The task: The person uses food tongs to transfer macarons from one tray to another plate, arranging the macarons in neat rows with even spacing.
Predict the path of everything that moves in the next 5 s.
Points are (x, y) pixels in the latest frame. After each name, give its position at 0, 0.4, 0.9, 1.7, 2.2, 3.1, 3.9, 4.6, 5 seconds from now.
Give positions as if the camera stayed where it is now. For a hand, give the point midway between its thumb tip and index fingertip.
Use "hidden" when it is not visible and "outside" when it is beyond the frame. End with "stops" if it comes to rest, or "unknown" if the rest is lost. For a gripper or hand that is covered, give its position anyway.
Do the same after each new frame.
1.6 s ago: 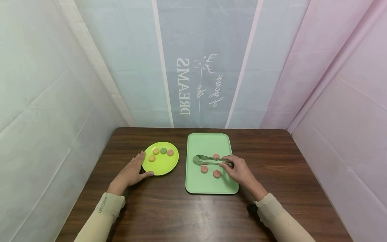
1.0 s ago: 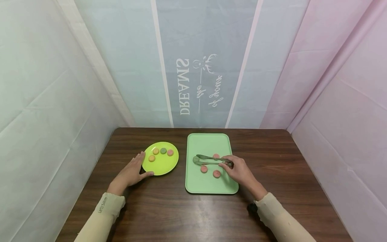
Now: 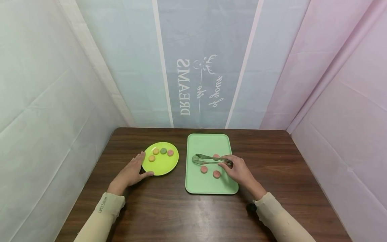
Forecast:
metal food tongs: (213, 161) (212, 159) (211, 159) (207, 158) (203, 157) (194, 154) (187, 155) (182, 155) (181, 156)
green macaron: (195, 159) (194, 158) (194, 157) (189, 156) (185, 156) (176, 153) (169, 155) (165, 155) (164, 156)
right hand: (222, 164) (221, 163) (220, 162) (216, 161) (212, 160) (202, 157) (195, 157) (190, 157) (187, 157)

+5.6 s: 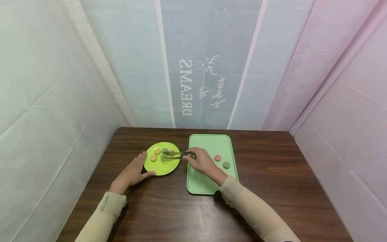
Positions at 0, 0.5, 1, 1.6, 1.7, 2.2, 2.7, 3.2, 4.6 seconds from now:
metal food tongs: (180, 155) (179, 156) (179, 156) (178, 155) (178, 155) (182, 153) (189, 153) (198, 153) (215, 161)
right hand: (185, 158) (184, 158) (184, 157) (184, 156) (184, 156) (189, 155) (197, 155) (207, 156) (225, 165)

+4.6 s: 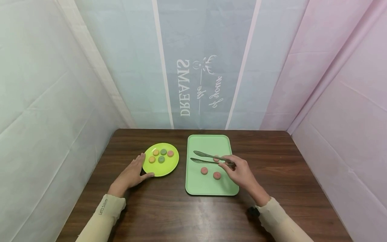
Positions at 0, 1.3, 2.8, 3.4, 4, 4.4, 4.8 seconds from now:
metal food tongs: (213, 160) (224, 169) (224, 170) (224, 170) (224, 170) (223, 168) (222, 167)
right hand: (223, 164) (234, 173) (234, 174) (233, 174) (234, 174) (234, 173) (233, 171)

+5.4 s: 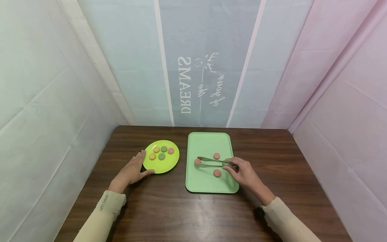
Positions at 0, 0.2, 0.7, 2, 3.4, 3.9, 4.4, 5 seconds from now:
metal food tongs: (217, 163) (215, 162) (212, 160) (200, 156) (190, 155) (188, 155) (186, 155) (185, 155)
pink macaron: (198, 161) (196, 160) (192, 158) (180, 154) (173, 156) stops
right hand: (227, 168) (225, 166) (220, 164) (207, 158) (197, 157) (195, 157) (192, 157) (190, 156)

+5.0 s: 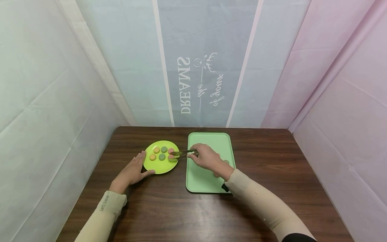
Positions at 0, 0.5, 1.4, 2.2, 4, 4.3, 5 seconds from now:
metal food tongs: (184, 155) (184, 154) (188, 152) (196, 153) (223, 154) (226, 155) (232, 156)
right hand: (190, 156) (189, 156) (194, 156) (204, 156) (232, 158) (236, 158) (242, 161)

